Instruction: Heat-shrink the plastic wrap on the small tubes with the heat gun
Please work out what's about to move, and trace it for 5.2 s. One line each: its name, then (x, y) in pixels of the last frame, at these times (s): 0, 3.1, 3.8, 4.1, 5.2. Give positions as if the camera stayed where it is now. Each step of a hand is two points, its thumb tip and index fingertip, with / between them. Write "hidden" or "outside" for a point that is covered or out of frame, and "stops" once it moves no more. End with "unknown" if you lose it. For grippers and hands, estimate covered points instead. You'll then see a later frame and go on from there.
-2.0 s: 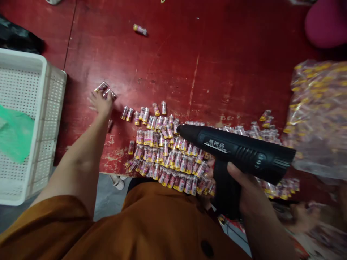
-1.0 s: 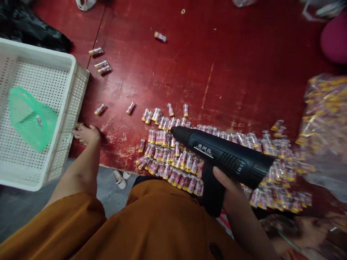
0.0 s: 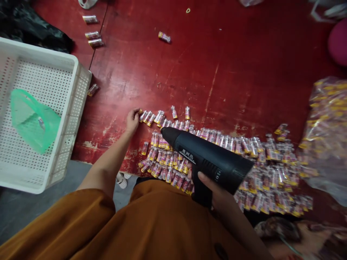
black heat gun: (207, 160) (250, 184) (270, 183) (267, 190) (236, 170)
small pink tube with yellow cap: (187, 113) (187, 113) (187, 113) (198, 108) (211, 84)
left hand: (137, 113)/(139, 109) (140, 121)/(139, 118) (186, 145)/(184, 132) (186, 126)/(188, 117) (126, 135)/(126, 133)
right hand: (197, 173)/(194, 168) (232, 198)/(229, 194) (238, 191)/(235, 184) (235, 193)/(230, 191) (216, 182)/(216, 180)

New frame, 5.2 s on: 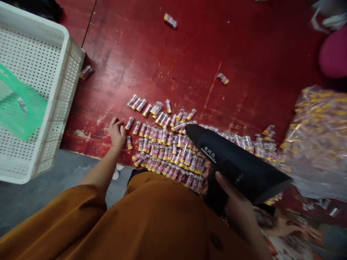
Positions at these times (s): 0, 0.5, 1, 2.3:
black heat gun: (233, 165) (235, 182) (211, 171) (217, 176)
left hand: (122, 126)/(123, 124) (121, 132)/(122, 130) (132, 136)/(129, 126) (133, 129)/(134, 126)
right hand: (214, 175)/(212, 174) (220, 194)/(223, 192) (200, 186)/(198, 178) (203, 187)/(202, 181)

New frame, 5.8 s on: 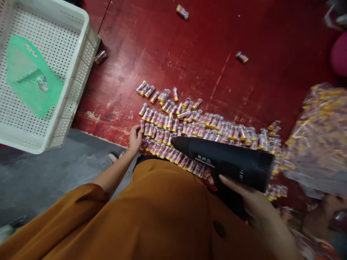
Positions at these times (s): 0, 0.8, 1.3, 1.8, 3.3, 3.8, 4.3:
black heat gun: (225, 165) (203, 147) (223, 151) (245, 158) hidden hidden (245, 153)
left hand: (140, 131)/(141, 127) (137, 129)/(138, 128) (140, 127)/(129, 120) (180, 116)/(171, 103) (141, 107)/(141, 106) (186, 129)/(192, 125) (155, 101)/(155, 97)
right hand: (218, 174)/(217, 174) (195, 162)/(194, 156) (208, 162)/(211, 160) (226, 166)/(232, 157) unknown

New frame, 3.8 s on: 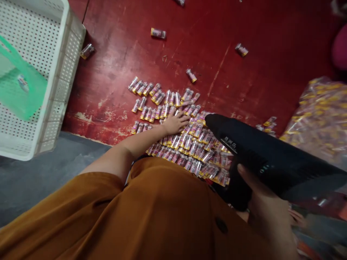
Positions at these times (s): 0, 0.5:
left hand: (182, 128)/(188, 124) (149, 101)/(149, 96)

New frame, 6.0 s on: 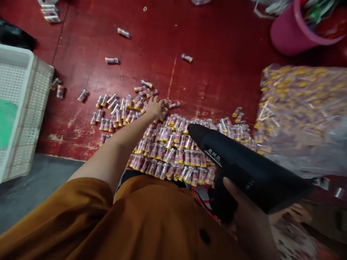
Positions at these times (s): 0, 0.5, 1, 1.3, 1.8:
black heat gun: hidden (212, 151) (189, 135) (190, 135) (200, 143)
left hand: (166, 113)/(164, 100) (126, 101)/(124, 97) (126, 104)/(124, 100) (126, 104)/(123, 99) (146, 109)/(144, 99)

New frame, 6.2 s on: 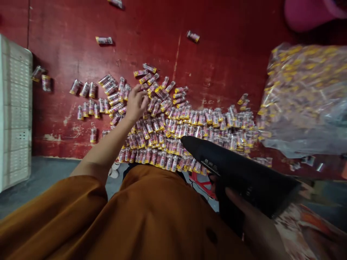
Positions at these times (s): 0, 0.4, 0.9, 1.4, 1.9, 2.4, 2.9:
black heat gun: (241, 177) (223, 169) (214, 169) (204, 170) (224, 165) (207, 154) (190, 144)
left hand: (148, 98)/(148, 96) (94, 121)/(92, 121) (102, 135)/(101, 133) (136, 139)/(132, 131) (151, 134)/(153, 126) (136, 107)/(135, 97) (75, 129)/(71, 127)
right hand: (222, 186)/(219, 182) (212, 181)/(210, 177) unknown

